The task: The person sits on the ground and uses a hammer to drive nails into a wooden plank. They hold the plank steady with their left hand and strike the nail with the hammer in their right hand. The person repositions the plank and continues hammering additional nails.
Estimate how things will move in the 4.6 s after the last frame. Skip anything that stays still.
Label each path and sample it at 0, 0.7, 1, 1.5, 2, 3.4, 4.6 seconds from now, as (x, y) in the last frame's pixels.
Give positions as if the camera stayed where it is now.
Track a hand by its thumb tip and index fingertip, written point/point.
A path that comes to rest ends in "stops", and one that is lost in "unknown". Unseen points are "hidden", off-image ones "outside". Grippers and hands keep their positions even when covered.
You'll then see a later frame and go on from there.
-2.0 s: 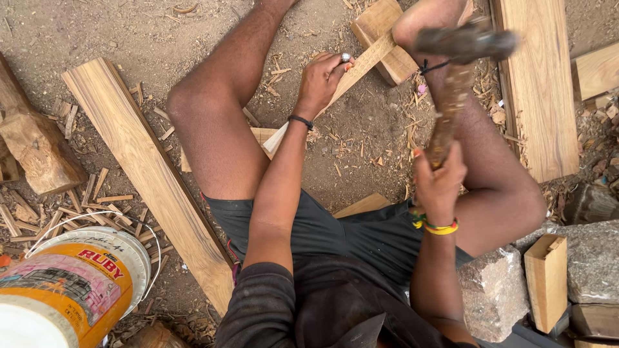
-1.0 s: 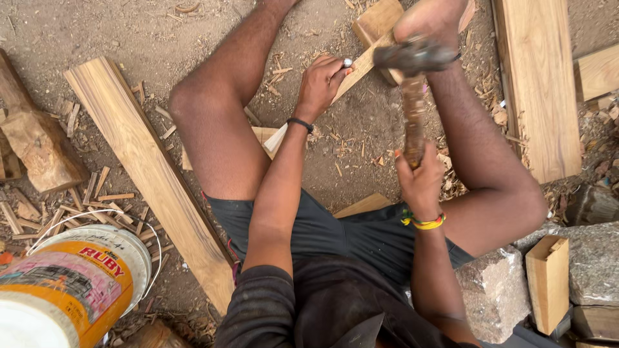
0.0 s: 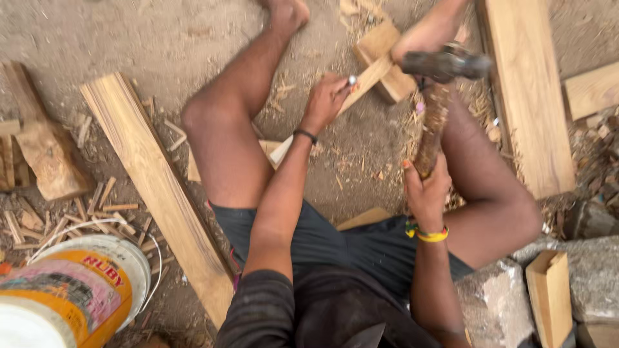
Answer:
hammer with wooden handle: (435, 114) (480, 103) (406, 117) (483, 129) (549, 142) (460, 90) (389, 119)
small metal chisel: (348, 85) (360, 84) (362, 87) (345, 81) (343, 80) (348, 83) (349, 86)
left hand: (350, 87)/(355, 83) (361, 89)/(363, 87) (363, 93)/(362, 89) (349, 86)/(351, 82) (346, 84)/(346, 82) (349, 88)/(348, 85) (351, 90)/(353, 86)
right hand: (408, 161)/(421, 157) (429, 147)/(451, 143) (399, 163)/(411, 160) (428, 143)/(442, 140) (522, 130)/(529, 117) (390, 134)/(402, 128) (381, 147)/(386, 146)

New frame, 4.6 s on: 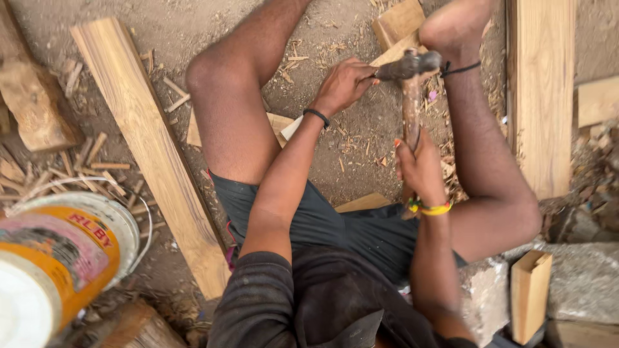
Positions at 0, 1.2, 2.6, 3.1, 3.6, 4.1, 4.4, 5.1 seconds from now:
hammer with wooden handle: (411, 116) (428, 113) (592, 139) (444, 106) (494, 118) (492, 107) (403, 121) (464, 110)
small metal chisel: (371, 76) (365, 71) (365, 82) (370, 78) (359, 78) (358, 77) (359, 78) (365, 81)
left hand: (373, 80)/(375, 76) (366, 76)/(367, 70) (370, 86)/(372, 80) (372, 85)/(373, 82) (364, 83)/(362, 80) (362, 83)/(362, 76) (361, 83)/(362, 76) (368, 86)/(368, 83)
right hand: (398, 143)/(404, 144) (408, 143)/(414, 143) (529, 151)/(526, 147) (423, 133)/(433, 135) (453, 145)/(457, 142) (439, 131)/(438, 143) (392, 154)/(402, 153) (428, 132)/(437, 137)

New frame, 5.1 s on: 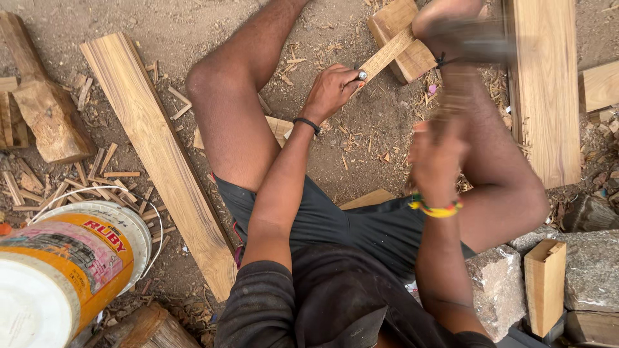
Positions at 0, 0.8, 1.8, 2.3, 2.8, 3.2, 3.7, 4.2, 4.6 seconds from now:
hammer with wooden handle: (455, 102) (559, 142) (453, 110) (434, 137) (584, 169) (381, 113) (566, 159) (401, 115) (548, 121)
small metal chisel: (357, 78) (360, 79) (345, 77) (351, 75) (351, 78) (344, 80) (352, 79) stops
left hand: (360, 84)/(359, 80) (364, 86)/(363, 83) (347, 82)/(348, 75) (355, 80)/(352, 77) (354, 82)/(355, 75) (354, 83)/(351, 80) (356, 85)/(356, 80) (355, 83)/(359, 74) (354, 86)/(357, 81)
right hand: (420, 125)/(429, 130) (518, 141)/(517, 132) (420, 149)/(428, 138) (402, 162)/(408, 159) (594, 178)/(566, 162) (379, 148)/(395, 137) (527, 161)/(535, 140) (396, 154)/(407, 150) (480, 154)/(486, 145)

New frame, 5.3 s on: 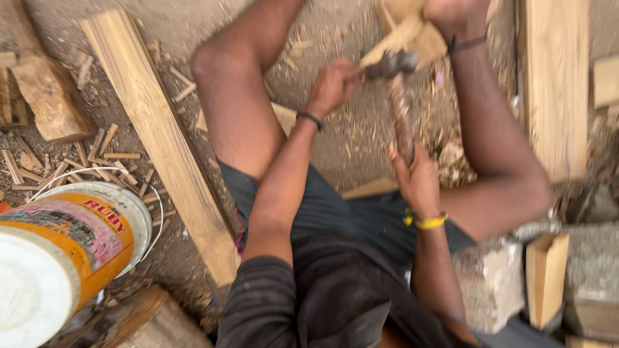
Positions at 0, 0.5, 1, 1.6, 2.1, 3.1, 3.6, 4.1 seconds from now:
hammer with wooden handle: (399, 111) (536, 125) (403, 102) (590, 199) (404, 116) (410, 119) (385, 158) (346, 162)
small metal chisel: (359, 74) (352, 77) (354, 76) (354, 83) (357, 85) (363, 87) (328, 70) (332, 75)
left hand: (358, 83)/(362, 78) (355, 80)/(355, 75) (357, 80)/(356, 74) (359, 88)/(357, 84) (361, 87)/(365, 77) (365, 92)/(367, 86) (335, 74)/(340, 73) (337, 75)/(339, 81)
right hand: (392, 158)/(402, 156) (484, 144)/(487, 141) (402, 145)/(420, 139) (540, 192)/(555, 171) (398, 154)/(411, 149) (397, 159)/(404, 159) (375, 174)/(379, 176) (348, 179)/(352, 178)

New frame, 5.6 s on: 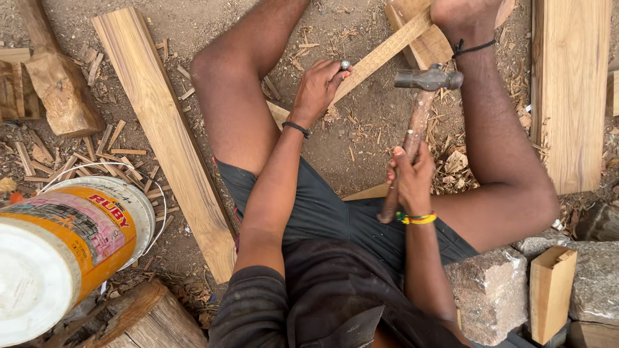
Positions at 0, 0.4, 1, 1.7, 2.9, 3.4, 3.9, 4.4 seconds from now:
hammer with wooden handle: (416, 130) (479, 99) (599, 140) (536, 93) (578, 182) (419, 102) (583, 184) (390, 106)
small metal chisel: (341, 70) (337, 69) (349, 73) (349, 74) (355, 79) (364, 70) (345, 74) (347, 78)
left hand: (347, 74)/(346, 69) (344, 74)/(346, 69) (353, 77)/(354, 69) (354, 80)/(355, 72) (358, 84)/(357, 79) (361, 82)/(363, 72) (351, 77)/(349, 71) (352, 79)/(356, 69)
right hand: (398, 149)/(404, 147) (436, 125)/(454, 116) (536, 124)/(584, 101) (463, 121)/(480, 112) (584, 183)/(576, 160) (410, 142)/(423, 137) (526, 168)/(538, 160) (396, 132)/(411, 124)

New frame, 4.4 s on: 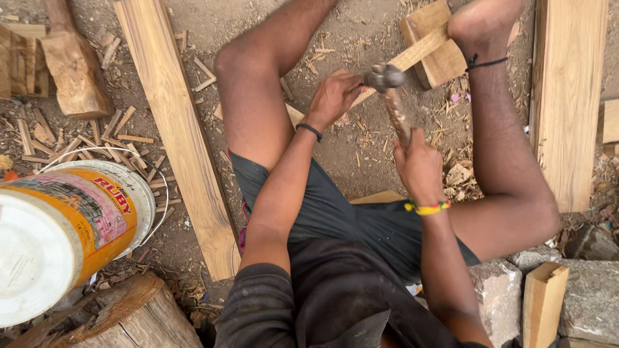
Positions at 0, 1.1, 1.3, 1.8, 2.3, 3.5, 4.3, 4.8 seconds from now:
hammer with wooden handle: (397, 116) (420, 117) (449, 129) (595, 191) (430, 138) (563, 168) (564, 173) (402, 129)
right hand: (402, 140)/(416, 134) (406, 146)/(420, 146) (424, 150)/(430, 153) (552, 176)/(567, 162) (411, 162)/(418, 163) (495, 160)/(507, 148) (515, 160)/(517, 158) (395, 156)/(408, 152)

